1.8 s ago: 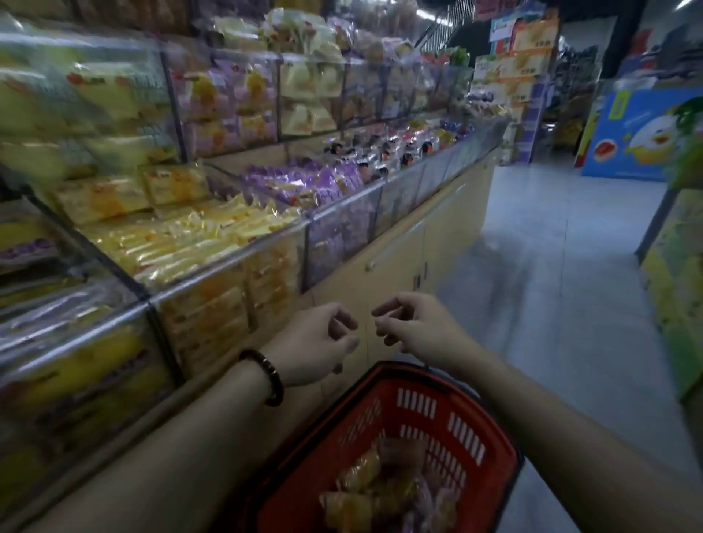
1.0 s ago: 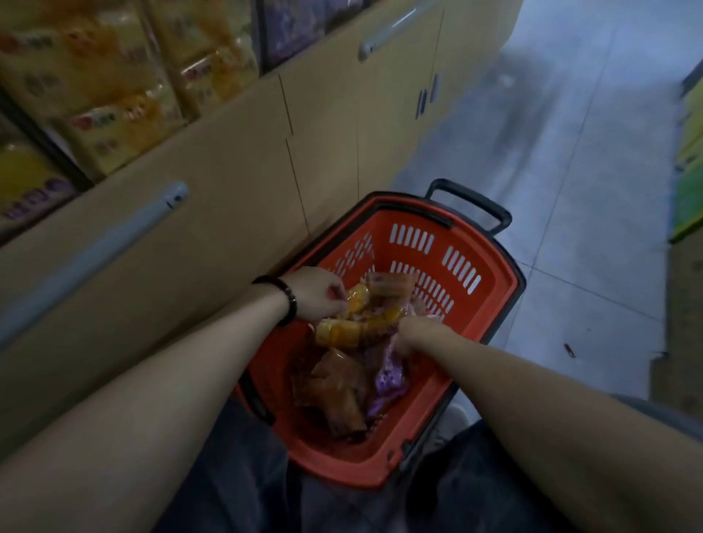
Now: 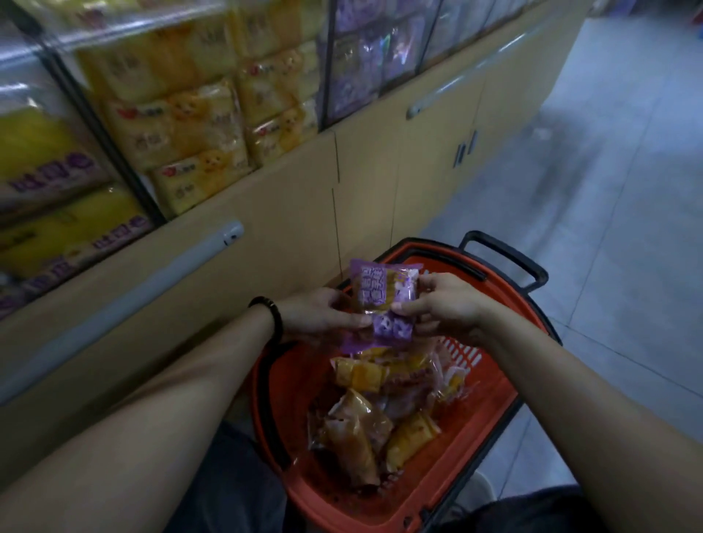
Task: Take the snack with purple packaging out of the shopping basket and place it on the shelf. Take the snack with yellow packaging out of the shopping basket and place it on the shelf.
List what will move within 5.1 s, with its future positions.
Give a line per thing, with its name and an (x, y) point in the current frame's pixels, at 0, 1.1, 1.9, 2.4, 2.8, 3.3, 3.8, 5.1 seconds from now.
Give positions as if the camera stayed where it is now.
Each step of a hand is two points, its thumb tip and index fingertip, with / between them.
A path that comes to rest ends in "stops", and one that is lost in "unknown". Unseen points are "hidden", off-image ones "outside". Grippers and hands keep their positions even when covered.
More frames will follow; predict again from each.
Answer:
purple snack packet: (384, 299) outside outside outside outside hidden hidden hidden
yellow toast roll packet with purple lettering: (360, 374) (360, 374) (360, 374) (360, 374) (360, 374) (360, 374) (360, 374) (323, 338)
left hand: (374, 325)/(363, 313) outside outside outside outside (368, 311)/(356, 314) (366, 357)/(360, 352) (330, 352)/(313, 327)
right hand: (394, 315)/(395, 302) (424, 65)/(425, 60) outside outside outside/(400, 12) (431, 316)/(433, 310) (420, 371)/(427, 346) (378, 327)/(380, 321)

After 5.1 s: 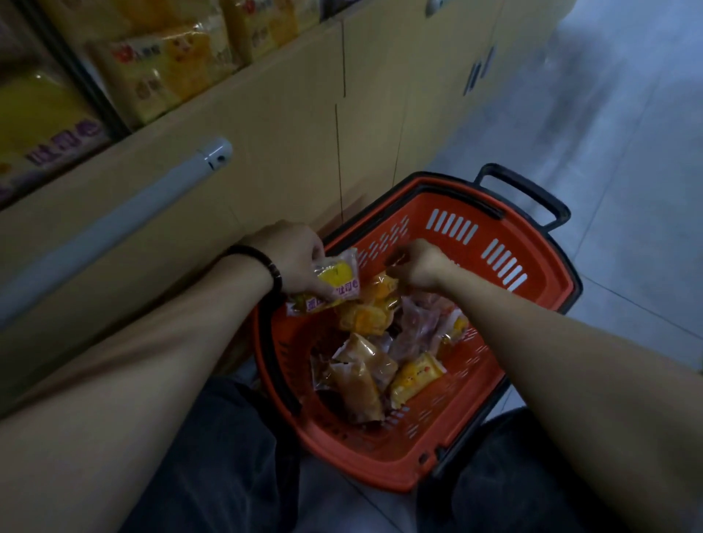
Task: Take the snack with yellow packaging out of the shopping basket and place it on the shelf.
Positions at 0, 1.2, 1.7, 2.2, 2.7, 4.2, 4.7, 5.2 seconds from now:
yellow toast roll packet with purple lettering: (327, 282) (304, 254) (302, 215) (296, 228) (293, 228) hidden outside outside
yellow cartoon cake packet: (366, 318) (362, 228) (346, 228) (366, 223) (364, 231) hidden outside outside
left hand: (338, 297)/(317, 271) (324, 260)/(295, 256) (335, 258)/(315, 213) (325, 234)/(310, 213) (317, 237)/(313, 216) unknown
right hand: (385, 270)/(387, 264) (369, 252)/(367, 240) (347, 262)/(346, 238) (394, 197)/(396, 199) (404, 200)/(390, 209) unknown

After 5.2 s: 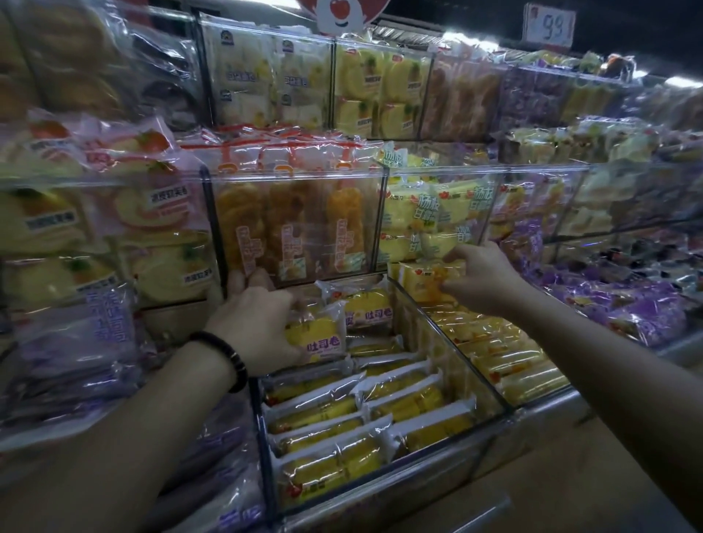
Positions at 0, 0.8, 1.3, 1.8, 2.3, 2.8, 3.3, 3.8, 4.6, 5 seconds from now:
left hand: (313, 351)/(305, 303) (583, 453)/(568, 432) outside outside outside outside outside outside outside outside
right hand: (438, 287)/(445, 260) (561, 363)/(558, 362) outside outside outside outside outside outside outside outside

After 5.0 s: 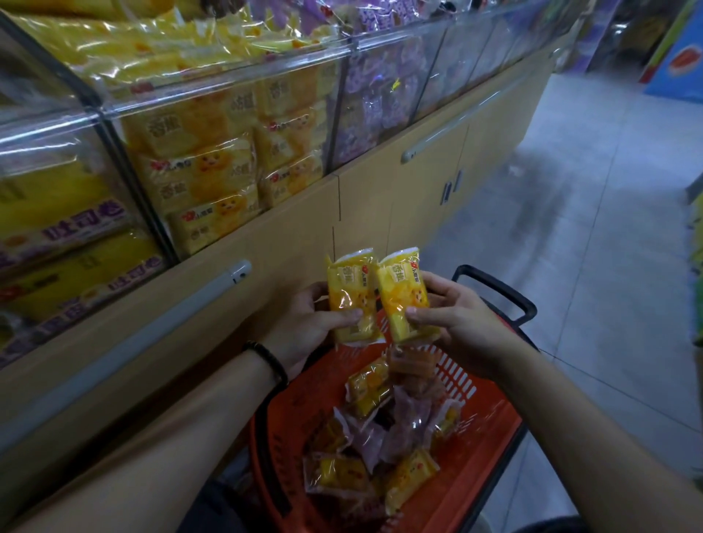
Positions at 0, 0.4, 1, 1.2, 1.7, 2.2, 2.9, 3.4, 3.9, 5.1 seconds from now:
yellow cartoon cake packet: (354, 297) (348, 295) (348, 275) (256, 87) outside outside outside outside outside hidden
yellow cartoon cake packet: (405, 297) (401, 281) (399, 193) outside outside outside outside outside outside hidden
left hand: (366, 317)/(352, 291) (353, 294)/(353, 285) (318, 285)/(306, 240) (211, 71)/(175, 19) outside outside outside outside (354, 146)/(346, 162) (374, 391)/(365, 392)
right hand: (408, 314)/(399, 277) (413, 305)/(406, 277) (423, 231)/(422, 206) (404, 3)/(400, 15) outside outside outside outside (330, 95)/(325, 101) (435, 433)/(428, 412)

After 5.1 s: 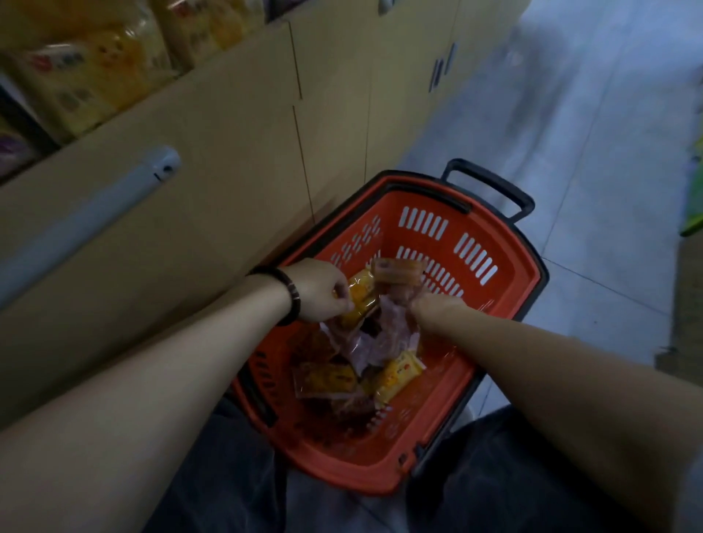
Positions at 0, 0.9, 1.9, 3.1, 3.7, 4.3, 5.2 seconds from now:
yellow toast roll packet with purple lettering: (359, 292) (368, 305) (342, 280) (307, 253) (299, 265) (116, 263) hidden
yellow cartoon cake packet: (397, 376) (397, 376) (382, 365) (388, 232) (364, 231) (359, 52) outside
left hand: (356, 301)/(347, 303) (374, 306)/(347, 299) (347, 276)/(331, 256) (324, 192)/(329, 230) (339, 212)/(332, 226) (151, 325)/(178, 237) unknown
right hand: (421, 337)/(414, 318) (359, 259)/(366, 274) (389, 345)/(385, 337) (387, 235)/(381, 214) (386, 228)/(379, 202) (435, 4)/outside outside

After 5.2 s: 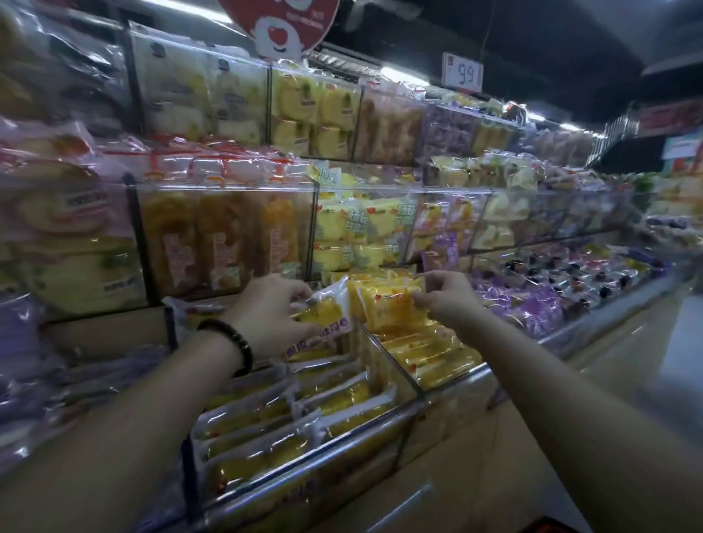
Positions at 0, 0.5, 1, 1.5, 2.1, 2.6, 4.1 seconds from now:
yellow toast roll packet with purple lettering: (319, 319) (313, 346) (309, 354) (309, 354) hidden hidden hidden
left hand: (325, 326)/(315, 298) (325, 347)/(315, 304) (330, 307)/(343, 313) outside outside outside outside
right hand: (411, 295)/(414, 284) (418, 287)/(424, 273) (458, 344)/(451, 344) (537, 526)/(528, 531) outside outside outside

